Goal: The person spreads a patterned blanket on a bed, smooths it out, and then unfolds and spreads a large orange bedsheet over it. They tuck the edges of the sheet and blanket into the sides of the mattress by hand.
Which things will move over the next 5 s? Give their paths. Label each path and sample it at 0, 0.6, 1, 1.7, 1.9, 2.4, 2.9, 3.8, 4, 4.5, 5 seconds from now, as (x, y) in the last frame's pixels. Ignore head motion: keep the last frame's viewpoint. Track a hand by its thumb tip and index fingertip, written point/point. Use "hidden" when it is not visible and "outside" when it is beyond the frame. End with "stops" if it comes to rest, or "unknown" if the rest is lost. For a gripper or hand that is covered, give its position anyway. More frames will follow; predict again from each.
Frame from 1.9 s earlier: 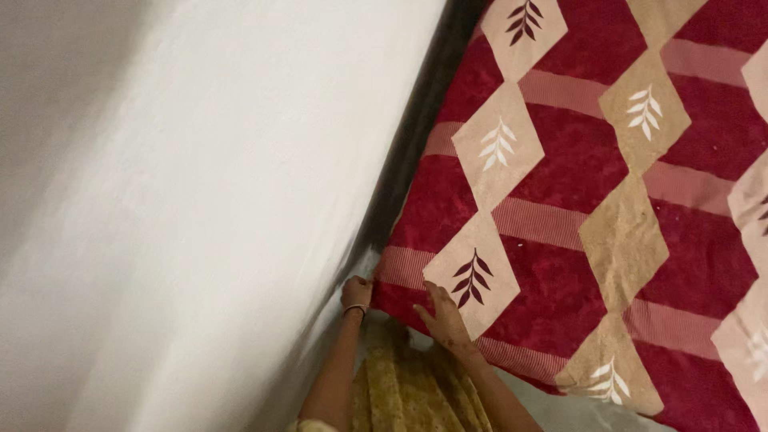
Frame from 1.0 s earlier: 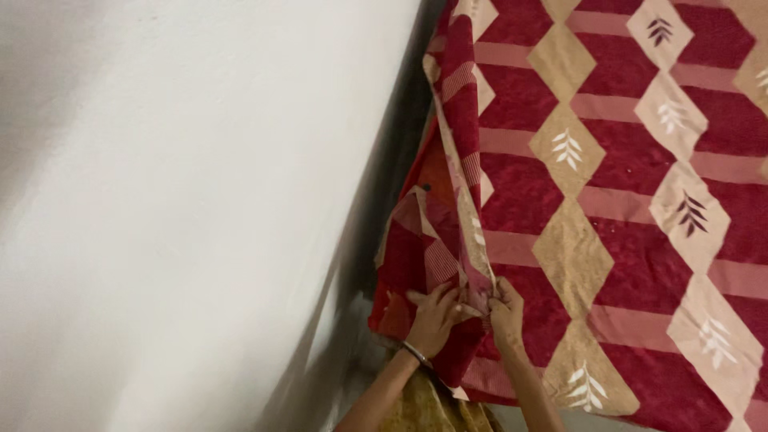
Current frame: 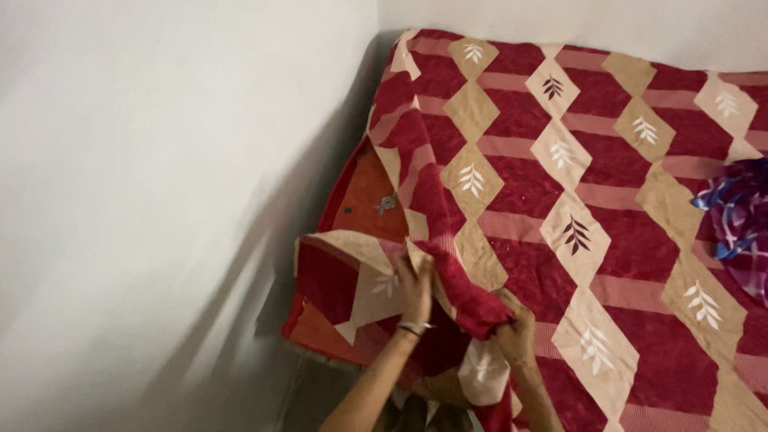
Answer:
maroon and beige diamond-patterned bedsheet: (558, 228) (546, 223) (548, 212) (575, 220) (573, 223) (578, 247) (592, 290) (687, 363) (688, 364) outside (740, 355)
left hand: (431, 260)/(401, 245) (429, 231)/(434, 229) (441, 254)/(439, 242) (475, 252)/(486, 243) (482, 258)/(491, 243) (488, 336)/(470, 265) (512, 373)/(496, 325) (632, 384)/(644, 382) (643, 382)/(654, 380) (652, 368)/(657, 383) (657, 354)/(622, 328)
right hand: (501, 323)/(487, 303) (488, 288)/(496, 236) (452, 248)/(447, 234) (511, 242)/(508, 236) (510, 246)/(518, 222) (531, 267)/(531, 270) (577, 336)/(569, 326) (602, 401)/(635, 395) (654, 417)/(686, 423) outside (732, 404)/(736, 364)

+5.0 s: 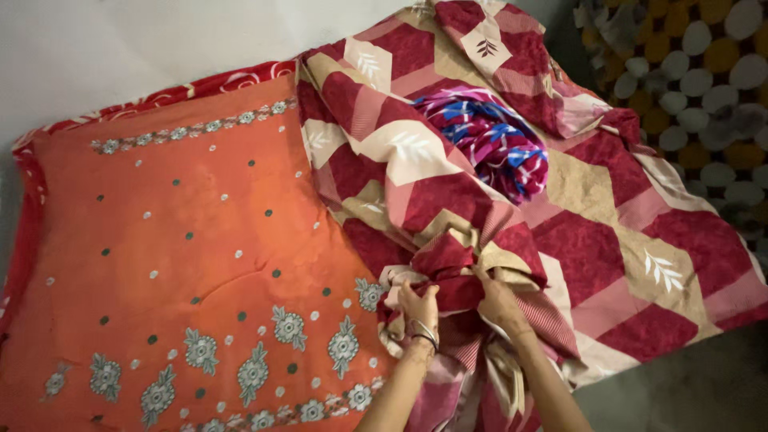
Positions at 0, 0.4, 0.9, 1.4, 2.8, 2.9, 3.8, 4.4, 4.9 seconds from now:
maroon and beige diamond-patterned bedsheet: (510, 240) (529, 195) stops
purple, pink and blue checked cloth: (486, 142) (486, 142) (469, 150) (471, 166) (382, 206) (348, 213) (319, 247) (346, 248) (260, 258)
left hand: (435, 287)/(406, 280) (499, 225)/(476, 206) (504, 201)/(484, 185) (511, 209)/(472, 172) (344, 271)/(346, 259) (289, 290)/(293, 277) (381, 224)/(372, 219) (414, 220)/(397, 193) (287, 278)/(279, 271)
right hand: (488, 300)/(477, 263) (521, 223)/(526, 202) (494, 168)/(524, 126) (518, 198)/(513, 191) (361, 225)/(367, 193) (282, 260)/(280, 225) (415, 211)/(437, 179) (461, 218)/(461, 215) (285, 247)/(283, 235)

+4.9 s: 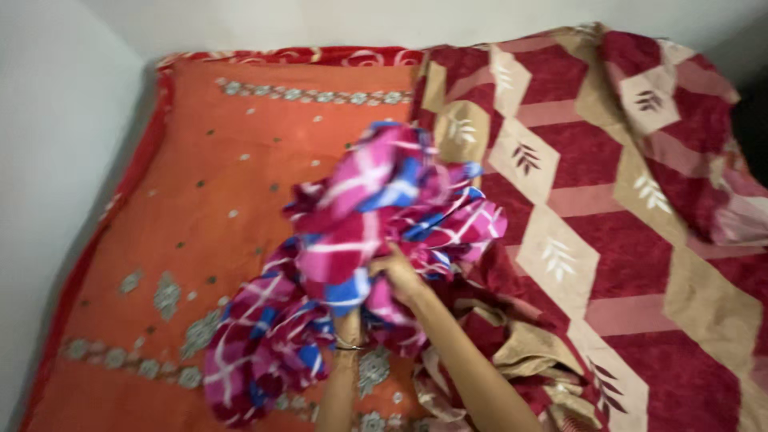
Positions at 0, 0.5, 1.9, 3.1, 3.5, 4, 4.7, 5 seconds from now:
maroon and beige diamond-patterned bedsheet: (588, 228) (586, 257) (702, 308) (689, 400) (656, 396) (668, 412) (656, 405) (676, 424)
purple, pink and blue checked cloth: (348, 264) (316, 277) (326, 275) stops
left hand: (365, 291)/(359, 277) (378, 306)/(368, 302) (546, 305)/(524, 288) (511, 341)/(535, 340) (523, 332)/(507, 279) (562, 369)/(542, 320) outside/(662, 427) (608, 424)/(626, 410)
right hand: (375, 262)/(378, 246) (458, 313)/(492, 273) (559, 362)/(544, 335) (603, 370)/(605, 345) (554, 348)/(543, 335) (583, 429)/(615, 394) outside outside

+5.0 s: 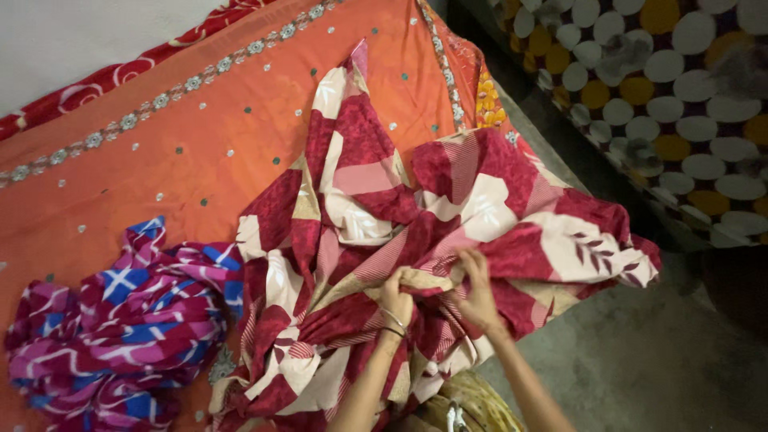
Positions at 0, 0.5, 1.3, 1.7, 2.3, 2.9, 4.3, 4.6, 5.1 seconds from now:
maroon and beige diamond-patterned bedsheet: (420, 258) (410, 268) (366, 271) (341, 277) (326, 265) (309, 241) (308, 229) (324, 261) (335, 304)
left hand: (404, 288)/(410, 269) (396, 309)/(383, 277) (343, 282)/(333, 275) (357, 284)/(329, 262) (312, 271)/(292, 269) (301, 291)/(276, 327) (309, 275)/(298, 278) (318, 300)/(317, 299) (341, 348)/(327, 345)
right hand: (451, 287)/(456, 254) (439, 269)/(428, 267) (472, 259)/(472, 248) (348, 305)/(352, 288) (405, 247)/(396, 243) (330, 179)/(326, 175) (340, 212)/(329, 192) (353, 247)/(341, 232) (371, 280)/(361, 270)

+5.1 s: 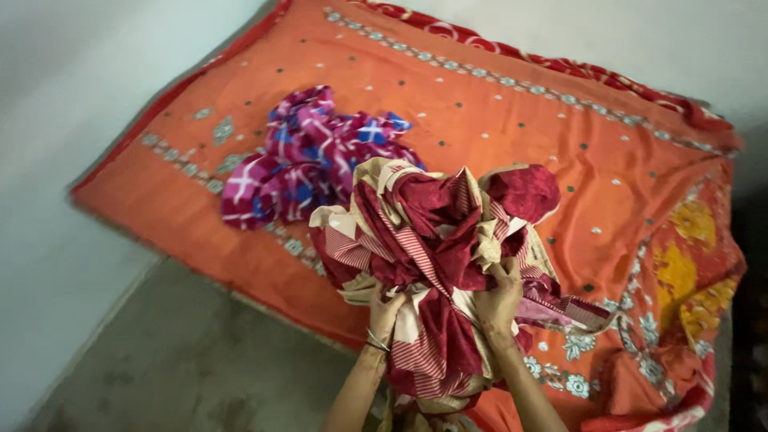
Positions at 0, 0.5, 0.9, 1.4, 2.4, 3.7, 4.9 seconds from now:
maroon and beige diamond-patterned bedsheet: (438, 264) (365, 297) (274, 372) outside outside outside outside
left hand: (405, 293)/(400, 281) (338, 358)/(328, 346) outside outside outside outside outside
right hand: (481, 276)/(484, 263) (393, 325)/(397, 311) (312, 401)/(312, 389) outside outside outside outside

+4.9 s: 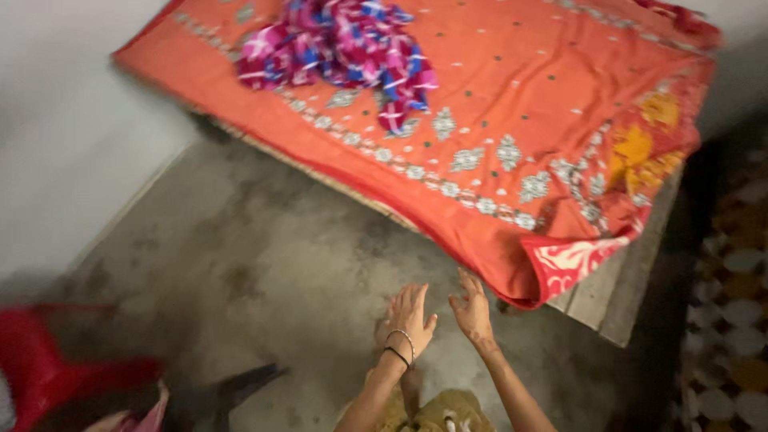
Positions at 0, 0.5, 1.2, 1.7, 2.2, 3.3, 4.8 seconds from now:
orange embroidered sheet: (468, 84) (468, 84) (468, 84) (468, 84) (468, 84) (536, 92) (543, 43)
red blanket with cream swirls: (570, 262) (570, 262) (567, 272) (589, 273) (601, 249) outside outside
left hand: (434, 318)/(423, 284) (494, 304)/(496, 269) (529, 269)/(487, 252) (591, 308)/(585, 308) (595, 310)/(583, 301) (608, 273)/(599, 277) (655, 122)/(639, 119)
right hand: (451, 298)/(460, 268) (510, 290)/(529, 270) (567, 276)/(557, 253) (595, 297)/(590, 294) (598, 294)/(587, 285) (612, 234)/(593, 224) (653, 88)/(653, 88)

